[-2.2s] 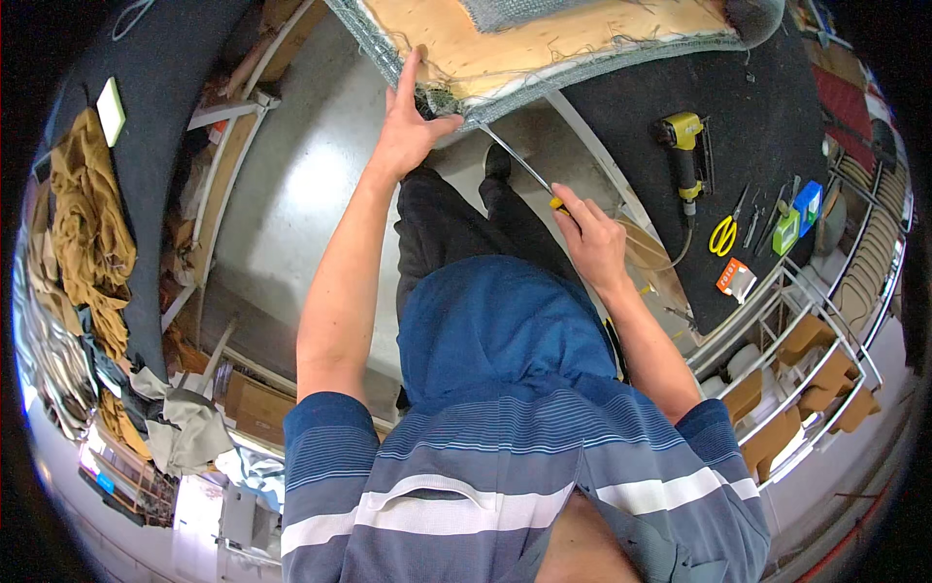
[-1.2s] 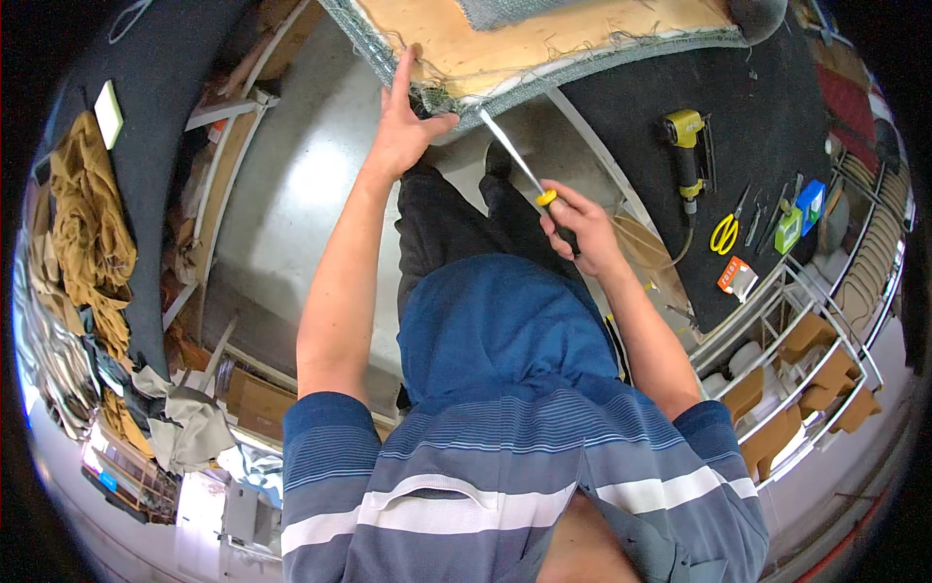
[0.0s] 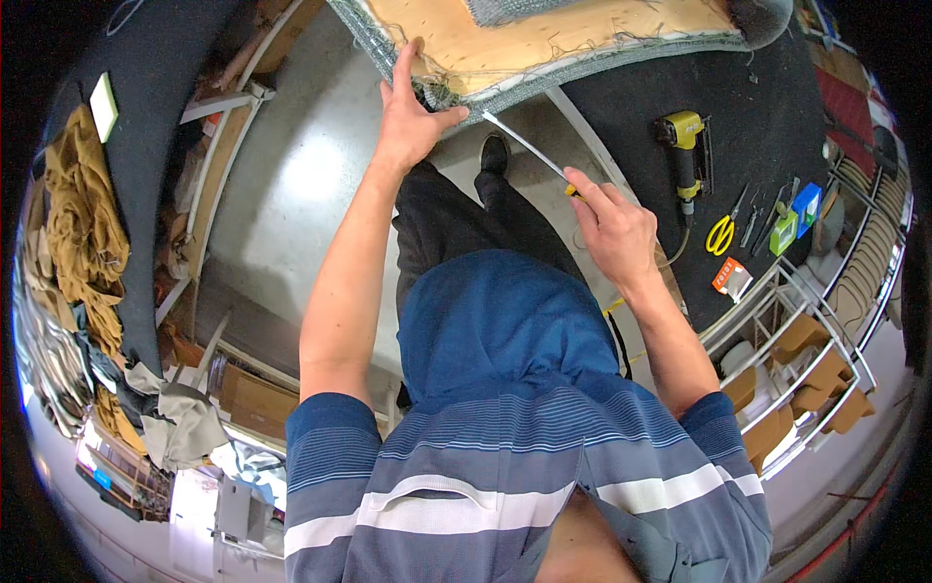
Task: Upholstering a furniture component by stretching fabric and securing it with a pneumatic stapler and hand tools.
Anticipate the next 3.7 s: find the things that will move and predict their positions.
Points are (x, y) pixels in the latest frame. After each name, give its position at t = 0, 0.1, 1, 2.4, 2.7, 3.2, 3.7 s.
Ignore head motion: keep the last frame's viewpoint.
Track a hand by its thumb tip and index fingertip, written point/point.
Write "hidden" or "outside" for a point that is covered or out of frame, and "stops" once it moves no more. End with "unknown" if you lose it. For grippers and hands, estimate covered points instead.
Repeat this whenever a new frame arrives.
long screwdriver with yellow and black handle: (562, 176) (565, 175) (569, 170) (564, 166) (570, 162) (568, 153) (561, 176)
right hand: (579, 203)/(570, 172) (583, 201)/(573, 172) (591, 193)/(577, 166) (588, 188)/(574, 159) (601, 190)/(580, 156) (596, 191)/(575, 152) (569, 198)/(567, 170)

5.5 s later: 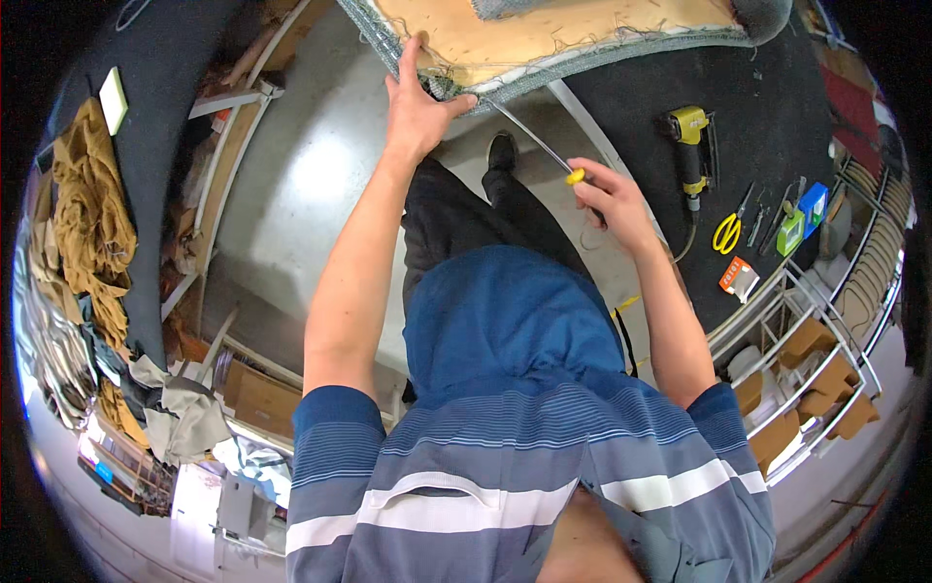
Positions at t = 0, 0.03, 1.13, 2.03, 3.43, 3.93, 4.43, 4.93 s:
long screwdriver with yellow and black handle: (568, 169) (572, 171) (744, 170) stops
yellow and black pneumatic stapler: hidden hidden (687, 136) (556, 144) (548, 149) (533, 148) (540, 150) (527, 151)
left hand: (472, 102)/(417, 40) (472, 102)/(417, 40) (478, 108)/(485, 116) (489, 115)/(494, 126) (485, 119)/(489, 135) (484, 117)/(489, 133) (479, 120)/(484, 138) (478, 123)/(485, 141)
right hand: (576, 187)/(562, 168) (581, 189)/(570, 167) (674, 145)/(700, 132) (544, 170)/(546, 158) (536, 173)/(537, 156) (528, 172)/(532, 153) (528, 177)/(529, 158) (520, 179)/(525, 160)

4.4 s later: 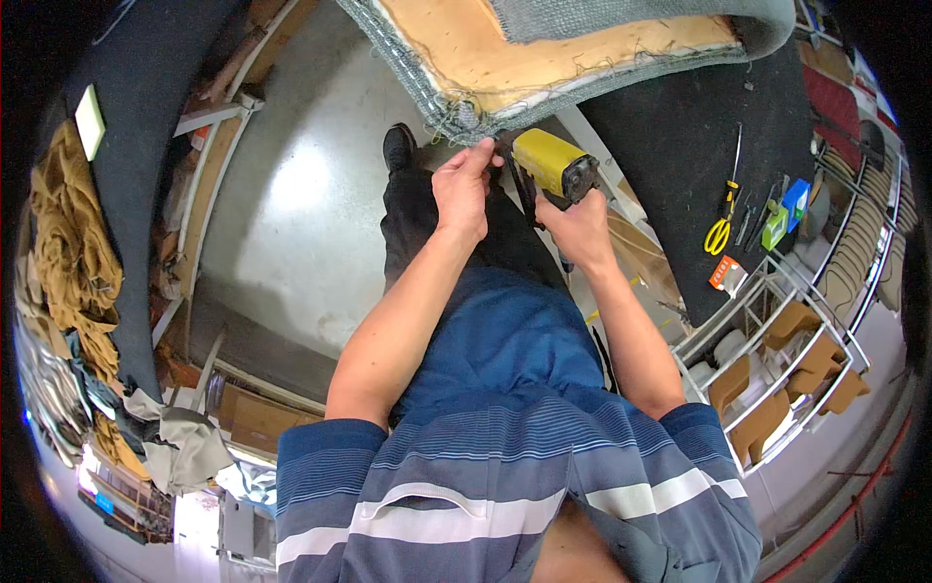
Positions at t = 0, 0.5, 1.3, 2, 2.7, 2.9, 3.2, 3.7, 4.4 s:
gray upholstered seat with wooden frame: (545, 51) (545, 53) (546, 48) outside outside outside outside hidden hidden
yellow and black pneumatic stapler: (552, 172) (540, 173) (545, 171) (603, 181) (680, 178) stops
left hand: (489, 140)/(494, 158) (488, 143)/(495, 161) (467, 142)/(476, 147) (417, 126)/(431, 120) (407, 99)/(420, 95) (401, 105)/(408, 93) (136, 45)/outside unknown
right hand: (540, 198)/(539, 178) (533, 200)/(536, 180) (532, 198)/(534, 183) (596, 199)/(606, 171) (647, 140)/(647, 130) (661, 67)/(624, 53) (768, 34)/outside unknown

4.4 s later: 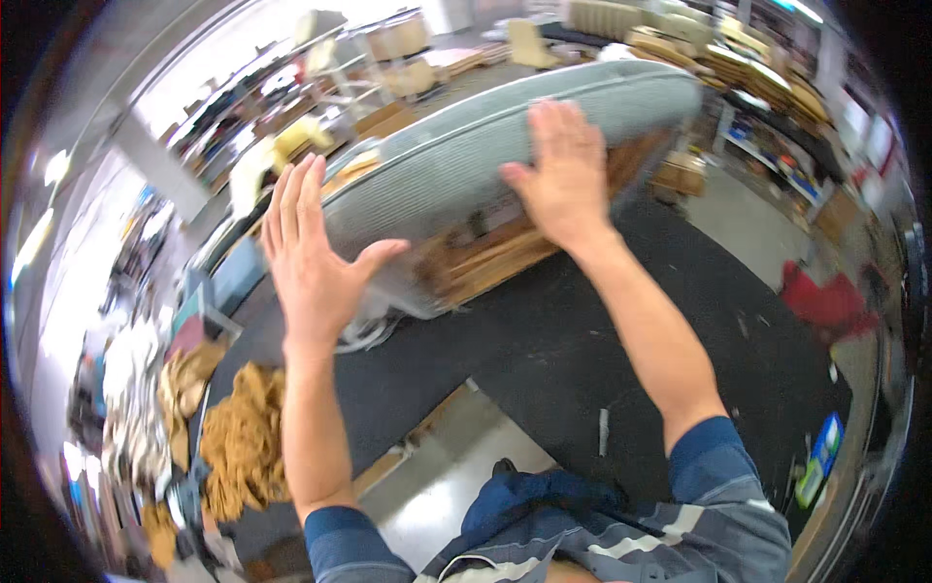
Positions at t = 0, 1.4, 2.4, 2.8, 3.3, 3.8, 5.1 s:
gray upholstered seat with wooden frame: (495, 182) (513, 181) (552, 219) (553, 357) (529, 393) (529, 393) (534, 399)
left hand: (394, 237)/(319, 169) (384, 260)/(341, 197) (435, 367)/(376, 320) (429, 473)/(417, 449) (483, 501)/(489, 489) (510, 510)/(514, 503) (616, 454)/(618, 458)
right hand: (503, 170)/(539, 110) (674, 101)/(684, 85) (734, 157)/(725, 146) (708, 371)/(695, 365) (643, 465)/(634, 469) (629, 453)/(625, 459) (730, 501)/(737, 493)

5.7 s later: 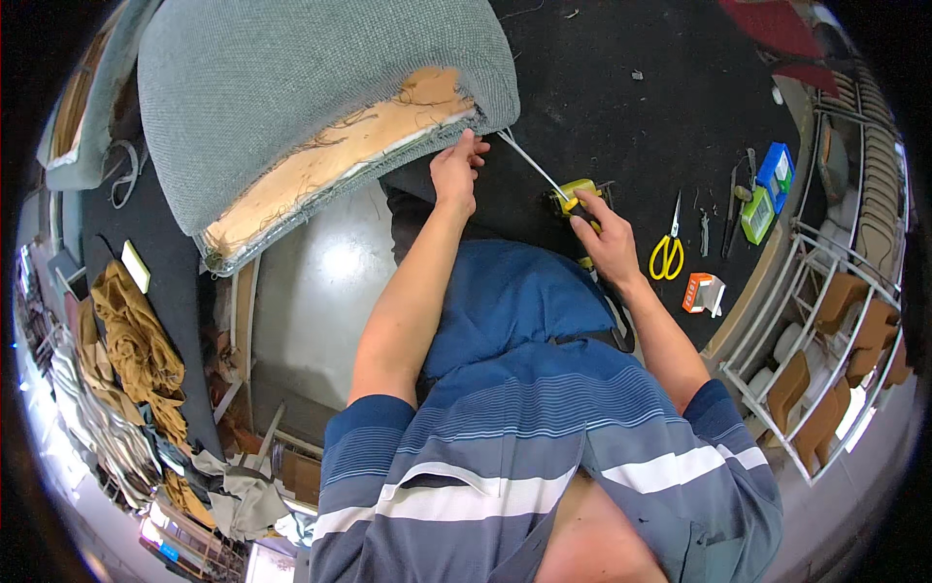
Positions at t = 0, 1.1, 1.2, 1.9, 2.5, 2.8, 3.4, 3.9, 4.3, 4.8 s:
long screwdriver with yellow and black handle: (562, 194) (550, 181) (546, 179) (540, 191) (534, 191) (541, 193) (539, 192) (540, 190) (531, 195) (529, 196)
left hand: (470, 131)/(481, 142) (464, 134)/(477, 144) (464, 133)/(477, 144) (460, 133)/(470, 149) (459, 137)/(470, 155) (451, 140)/(461, 160) (453, 151)/(454, 159) (472, 133)/(456, 130) stops
right hand: (575, 221)/(579, 193) (565, 202)/(559, 172) (560, 203)/(556, 172) (546, 211)/(550, 183) (538, 211)/(544, 184) (545, 213)/(549, 185) (542, 212)/(547, 185) (545, 215)/(548, 185) (535, 218)/(539, 190) (532, 210)/(530, 208)

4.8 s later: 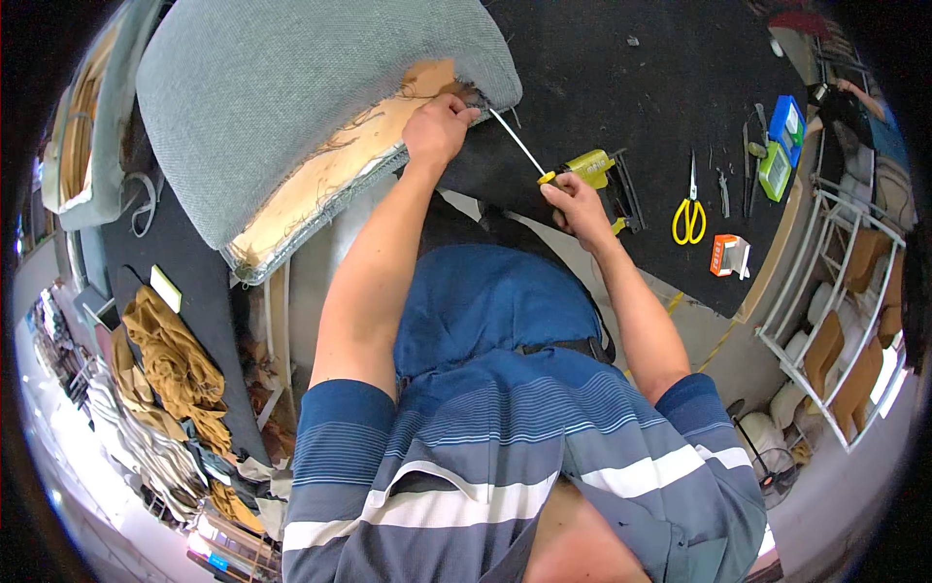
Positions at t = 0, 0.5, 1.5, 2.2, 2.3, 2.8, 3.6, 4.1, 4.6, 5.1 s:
long screwdriver with yellow and black handle: (542, 172) (537, 172) (572, 179) (551, 171) (551, 169) (544, 168) (534, 179) (536, 177) (556, 180) (563, 202)
left hand: (476, 112)/(458, 115) (460, 151)/(457, 150) (481, 128)/(466, 130) (472, 114)/(457, 104) (469, 117)/(455, 102) (468, 117)/(455, 104) (468, 118)/(454, 104) (467, 116)/(455, 103) (455, 119)/(446, 105) (469, 106)/(456, 99)
right hand: (548, 186)/(546, 185) (551, 176)/(543, 201) (581, 202)/(587, 171) (560, 191)/(556, 161) (562, 189)/(556, 160) (558, 188)/(552, 158) (542, 196)/(537, 190) (551, 177)/(533, 201) (560, 196)/(561, 207) (568, 223)/(575, 200)

